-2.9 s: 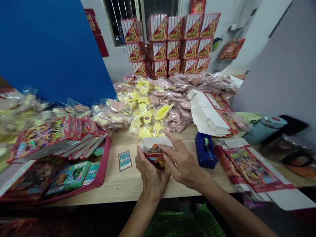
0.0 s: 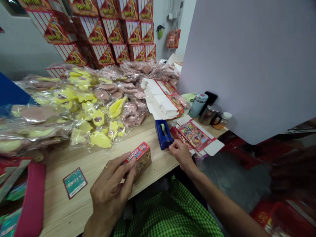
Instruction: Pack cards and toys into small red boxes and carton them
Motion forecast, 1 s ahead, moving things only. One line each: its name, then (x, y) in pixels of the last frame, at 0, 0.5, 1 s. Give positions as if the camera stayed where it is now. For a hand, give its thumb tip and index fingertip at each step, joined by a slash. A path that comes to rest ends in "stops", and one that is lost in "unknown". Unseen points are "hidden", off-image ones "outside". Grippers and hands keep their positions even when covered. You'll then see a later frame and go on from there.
right hand: (170, 147)/(172, 151) (145, 163)/(138, 151) (137, 164)/(139, 140)

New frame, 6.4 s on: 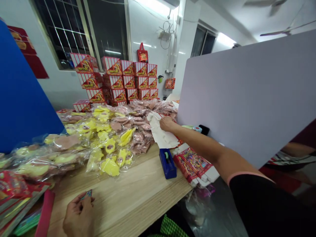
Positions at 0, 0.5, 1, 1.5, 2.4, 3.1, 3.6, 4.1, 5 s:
teal trading card: (86, 196) (79, 210) stops
red and white display carton: (163, 132) (146, 133) (82, 140) (121, 204) (123, 209) (115, 211) outside (133, 233) (127, 201)
left hand: (89, 197)/(86, 195) (127, 173)/(108, 162) (20, 176)/(26, 171) (56, 200)/(58, 194) (121, 218)/(121, 216) outside outside outside outside/(80, 226)

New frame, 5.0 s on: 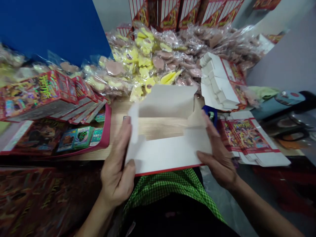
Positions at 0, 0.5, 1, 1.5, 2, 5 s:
red and white display carton: (167, 135) (166, 157) (167, 166) (168, 176) (169, 191) (171, 134)
stack of small red boxes: (37, 97) (37, 97) (37, 97) (37, 97) (37, 97) (130, 97)
left hand: (136, 159)/(130, 133) (145, 147)/(151, 144) (150, 146)/(156, 142) (154, 164)/(157, 149) (147, 169)/(153, 150) (117, 134)/(107, 107)
right hand: (197, 153)/(203, 123) (190, 145)/(180, 133) (176, 139)/(168, 135) (176, 159)/(165, 158) (184, 154)/(167, 136) unknown

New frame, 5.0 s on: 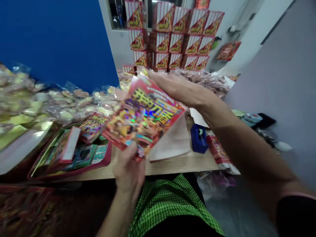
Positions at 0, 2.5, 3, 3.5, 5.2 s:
red and white display carton: (173, 142) (164, 130) (165, 132) (160, 137) (160, 137)
stack of small red boxes: (144, 117) (175, 129) (178, 129) hidden (176, 133)
stack of small red boxes: (77, 138) (77, 138) (77, 138) (71, 139) (151, 119)
left hand: (136, 142)/(125, 124) (177, 151)/(169, 130) (178, 152)/(167, 129) (87, 146)/(57, 144) (142, 136)/(139, 138)

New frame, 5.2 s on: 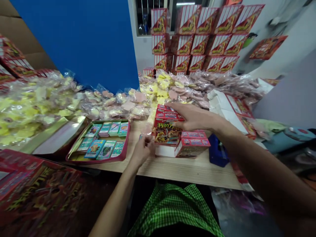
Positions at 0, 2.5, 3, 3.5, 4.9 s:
stack of small red boxes: (168, 125) (122, 161) (122, 161) hidden hidden
stack of small red boxes: outside outside (90, 152) (169, 130) (169, 135)
right hand: (174, 124)/(162, 108) outside/(7, 159) unknown

